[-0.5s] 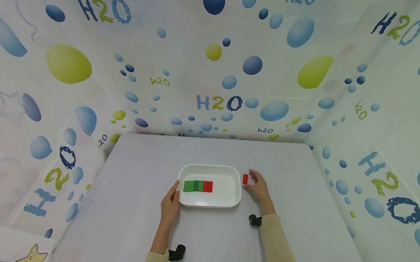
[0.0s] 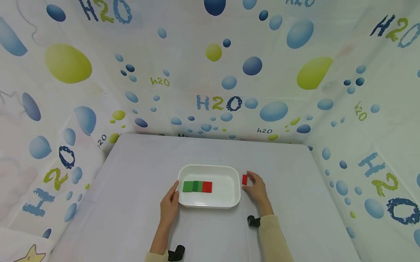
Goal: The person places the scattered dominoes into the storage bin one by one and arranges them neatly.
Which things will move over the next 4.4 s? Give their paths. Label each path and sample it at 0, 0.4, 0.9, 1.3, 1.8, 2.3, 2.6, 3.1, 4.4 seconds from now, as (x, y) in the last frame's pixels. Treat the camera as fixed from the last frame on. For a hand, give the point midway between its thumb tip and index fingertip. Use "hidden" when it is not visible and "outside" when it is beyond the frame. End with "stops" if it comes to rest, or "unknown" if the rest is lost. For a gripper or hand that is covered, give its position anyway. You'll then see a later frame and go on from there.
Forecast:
red domino: (245, 180) (244, 180) (247, 180) (248, 182) (247, 183) (252, 175) (250, 171) (237, 169) (216, 185)
right hand: (240, 180) (239, 180) (241, 179) (241, 182) (241, 183) (245, 175) (244, 171) (232, 170) (211, 186)

